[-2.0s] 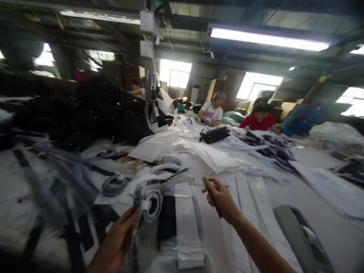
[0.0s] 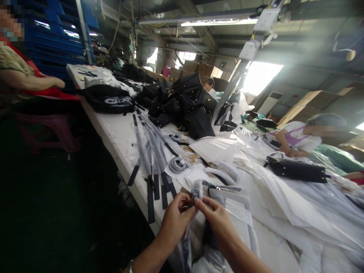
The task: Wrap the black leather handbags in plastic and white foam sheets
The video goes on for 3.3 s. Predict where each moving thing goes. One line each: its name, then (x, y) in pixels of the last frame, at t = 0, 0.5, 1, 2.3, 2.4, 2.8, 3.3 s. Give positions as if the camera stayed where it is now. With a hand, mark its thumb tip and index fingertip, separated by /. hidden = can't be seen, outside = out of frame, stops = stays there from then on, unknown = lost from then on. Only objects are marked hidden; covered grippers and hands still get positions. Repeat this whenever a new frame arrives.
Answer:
small tan cardboard strip: (185, 193) (183, 195) (183, 195) (183, 200) (183, 201) (183, 202) hidden
right hand: (195, 199)/(194, 198) (195, 200)/(192, 201) (193, 200)/(190, 205) (198, 206)/(195, 200) (196, 206)/(194, 200) (194, 204)/(191, 204) (193, 208)/(193, 204)

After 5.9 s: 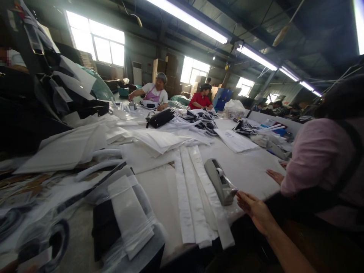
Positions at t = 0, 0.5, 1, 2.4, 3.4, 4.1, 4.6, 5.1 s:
black handbag wrapped in white foam: (121, 220) (121, 220) (121, 220) (121, 220) hidden (137, 208) stops
coiled plastic-wrapped bag strap: hidden (56, 238) (59, 230) (50, 243) (122, 201) (106, 216) stops
brown hang tag with string: hidden hidden hidden hidden hidden hidden (49, 167) (123, 225)
piece of clear tape: (231, 187) (174, 210) (34, 267) (28, 271) hidden hidden hidden hidden
right hand: (239, 193)/(239, 192) (181, 208)/(183, 209) outside/(46, 272) (57, 252)/(37, 272) unknown

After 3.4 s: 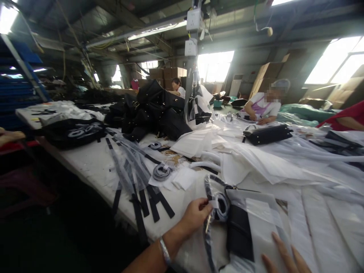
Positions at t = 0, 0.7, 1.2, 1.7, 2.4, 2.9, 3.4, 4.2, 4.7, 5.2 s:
coiled plastic-wrapped bag strap: (220, 206) (205, 210) stops
brown hang tag with string: hidden hidden (198, 157) (263, 250) outside outside outside (218, 253) hidden hidden
left hand: (212, 200)/(211, 202) (190, 155)/(189, 152) (194, 123)/(193, 124) (228, 186)/(224, 180) (208, 245)/(207, 240) (207, 247)/(209, 253) (201, 247)/(203, 256) (182, 249)/(185, 251) (188, 245)/(188, 253) (188, 243)/(187, 250)

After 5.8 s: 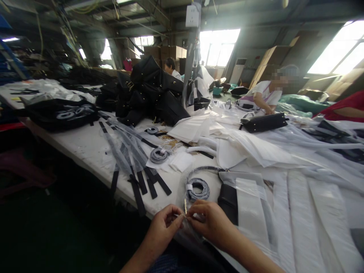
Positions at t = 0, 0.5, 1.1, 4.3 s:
left hand: (185, 216)/(184, 218) (184, 219)/(185, 214) (182, 215)/(183, 215) (193, 239)/(195, 232)
right hand: (191, 220)/(185, 220) (193, 214)/(191, 217) (209, 226)/(202, 220) (206, 221)/(199, 216)

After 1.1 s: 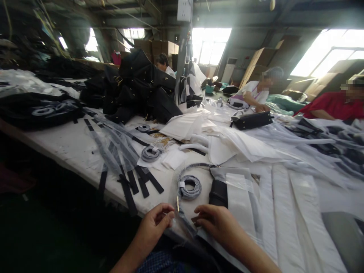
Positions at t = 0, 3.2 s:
left hand: (175, 212)/(175, 212) (185, 234)/(187, 227)

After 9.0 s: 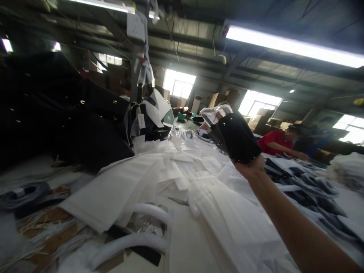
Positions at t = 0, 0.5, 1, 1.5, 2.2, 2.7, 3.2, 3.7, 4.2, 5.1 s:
black leather handbag with plastic-covered strap: (234, 136) (239, 245) hidden hidden hidden hidden hidden hidden hidden hidden

